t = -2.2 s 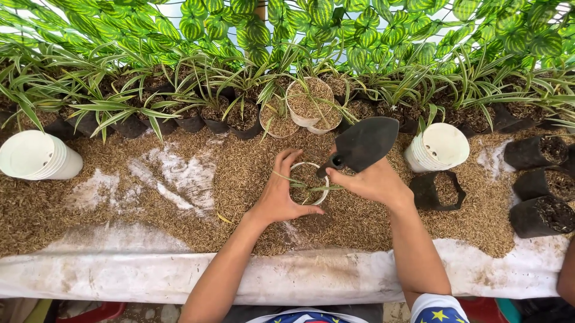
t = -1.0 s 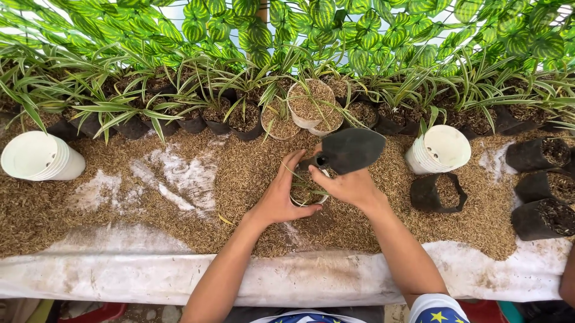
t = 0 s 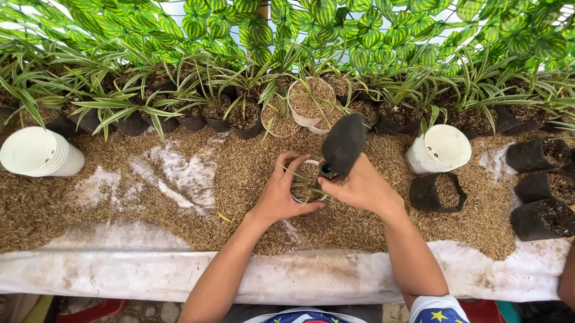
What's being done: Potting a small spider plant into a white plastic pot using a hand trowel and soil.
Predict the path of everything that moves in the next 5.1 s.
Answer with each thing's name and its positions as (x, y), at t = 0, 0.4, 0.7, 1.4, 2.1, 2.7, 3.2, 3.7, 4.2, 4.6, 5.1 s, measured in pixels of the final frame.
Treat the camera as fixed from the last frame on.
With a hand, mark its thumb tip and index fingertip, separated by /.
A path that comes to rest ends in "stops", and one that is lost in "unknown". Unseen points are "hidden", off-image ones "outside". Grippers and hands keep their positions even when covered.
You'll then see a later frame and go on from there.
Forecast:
black hand trowel: (341, 150) (350, 142) (345, 142) (347, 140) (344, 145) (353, 148) (346, 138) (369, 132) (340, 141) (334, 147) (354, 141)
left hand: (323, 207)/(310, 157) (315, 208)/(307, 150) (315, 207)/(302, 149) (320, 212)/(297, 145) (321, 209)/(297, 145) (319, 203)/(292, 149) (317, 195)/(294, 152) (315, 197)/(299, 155) (317, 213)/(301, 152) (317, 213)/(299, 151) (313, 223)/(307, 155)
right hand: (318, 180)/(320, 166) (319, 165)/(322, 159) (315, 164)/(320, 162) (313, 158)/(319, 161) (310, 162)/(310, 158) (320, 168)/(326, 168) (317, 156)/(319, 160) (330, 149)/(328, 145) (318, 169)/(315, 158) (307, 168)/(305, 163) (369, 163)/(369, 154)

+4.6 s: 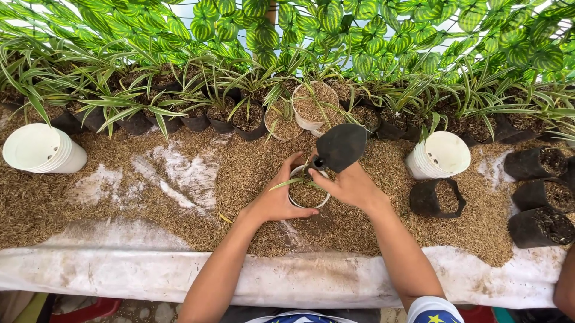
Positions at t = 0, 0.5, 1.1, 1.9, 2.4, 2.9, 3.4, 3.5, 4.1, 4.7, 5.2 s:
black hand trowel: (337, 151) (356, 145) (346, 182) (351, 155) (352, 159) (347, 164) (339, 156) (343, 139) (370, 156) (356, 157) (349, 161)
white plastic pot with small spider plant: (307, 188) (309, 190) (309, 204) (310, 188) stops
left hand: (319, 216)/(303, 153) (315, 225)/(310, 158) (308, 234)/(319, 180) (323, 216)/(316, 166) (316, 191)/(316, 184) (313, 188)/(309, 184) (313, 189)/(310, 183) (311, 187)/(310, 183) (314, 186)/(313, 182) (325, 195)/(311, 157) (325, 218)/(310, 154)
right hand: (311, 171)/(308, 166) (371, 167)/(371, 159) (369, 196)/(367, 187) (375, 167)/(374, 157) (372, 172)/(371, 160) (373, 174)/(369, 162) (367, 166)/(365, 151) (370, 155)/(375, 134) (339, 177)/(337, 156) (332, 172)/(326, 163) (314, 173)/(315, 164)

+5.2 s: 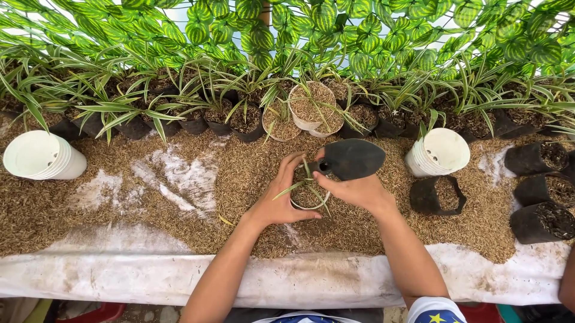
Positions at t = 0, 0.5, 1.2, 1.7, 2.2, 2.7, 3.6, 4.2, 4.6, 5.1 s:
black hand trowel: (346, 161) (358, 154) (351, 152) (358, 146) (348, 149) (360, 117) (321, 156) (341, 157) (348, 131) (369, 139)
left hand: (324, 219)/(307, 154) (325, 206)/(297, 154) (321, 208)/(304, 155) (320, 206)/(300, 154) (322, 207)/(301, 154) (318, 215)/(308, 162) (316, 219)/(309, 164) (321, 205)/(315, 173) (320, 205)/(315, 175) (318, 206)/(315, 179)
right hand: (311, 173)/(312, 164) (322, 172)/(326, 166) (318, 167)/(319, 163) (323, 164)/(322, 157) (316, 166)/(315, 155) (359, 142)/(361, 138) (333, 168)/(332, 161) (366, 164)/(362, 150) (371, 143)/(372, 127) (331, 159)/(325, 147)

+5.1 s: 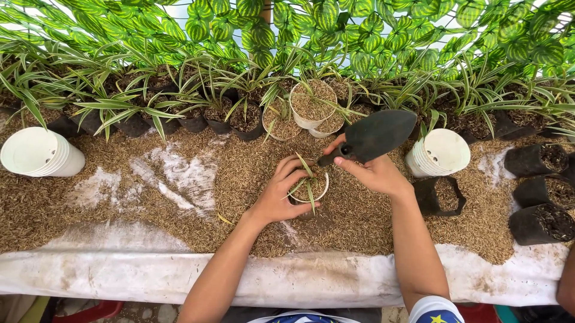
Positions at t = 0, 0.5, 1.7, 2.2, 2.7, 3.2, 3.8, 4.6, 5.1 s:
black hand trowel: (370, 138) (356, 141) (354, 148) (354, 136) (342, 158) (320, 155) (346, 159) (346, 157) (336, 159)
white plastic pot with small spider plant: (306, 181) (307, 181) (307, 181) (308, 182) (315, 191) (313, 190) (311, 185) stops
left hand: (318, 205)/(315, 178) (323, 206)/(303, 153) (323, 204)/(303, 155) (322, 211)/(309, 152) (320, 227)/(317, 162) (318, 220)/(312, 160) (321, 212)/(305, 153) (320, 209)/(302, 152) (321, 210)/(296, 146)
right hand: (332, 158)/(326, 146) (324, 161)/(317, 150) (325, 167)/(322, 162) (361, 159)/(362, 144) (357, 173)/(358, 164) (331, 163)/(329, 158) (370, 162)/(368, 152) (373, 161)/(369, 150) (360, 161)/(356, 151)

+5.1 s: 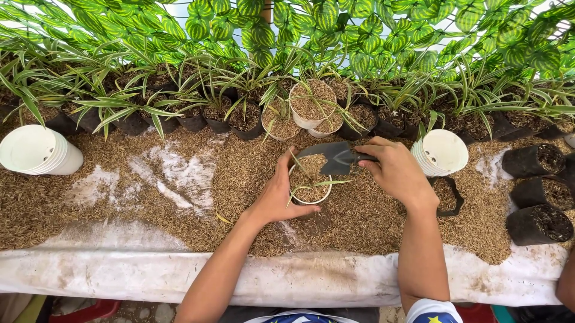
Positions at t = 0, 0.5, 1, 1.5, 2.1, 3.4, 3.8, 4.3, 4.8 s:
black hand trowel: (334, 159) (352, 149) (378, 122) (359, 139) (355, 143) (356, 144) (354, 142) (356, 141) (348, 146)
left hand: (320, 210)/(295, 146) (322, 213)/(301, 151) (324, 209)/(311, 153) (323, 207)/(296, 148) (322, 210)/(299, 148) (323, 214)/(301, 148) (320, 212)/(306, 150) stops
right hand: (358, 161)/(354, 151) (382, 155)/(378, 141) (347, 153)/(345, 132) (327, 164)/(326, 147) (324, 162)/(319, 154) (322, 163)/(317, 154) (322, 162)/(319, 155) (323, 160)/(322, 157) (320, 167)/(321, 164)

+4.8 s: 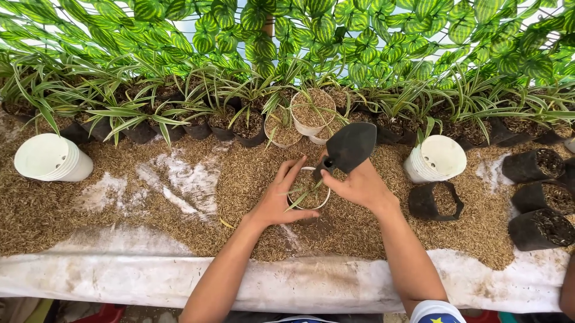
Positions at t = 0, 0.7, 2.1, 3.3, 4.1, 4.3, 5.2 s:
black hand trowel: (347, 151) (354, 149) (365, 160) (340, 149) (355, 165) (348, 170) (344, 167)
left hand: (320, 215)/(308, 157) (326, 224)/(310, 159) (323, 214)/(301, 156) (321, 213)/(277, 145) (311, 208)/(288, 155) (311, 211)/(290, 156) (314, 213)/(294, 158)
right hand: (320, 171)/(321, 169) (325, 171)/(326, 167) (388, 175)/(390, 168) (363, 164)/(363, 151) (380, 182)/(379, 172) (367, 192)/(372, 187) (371, 174)/(367, 162)

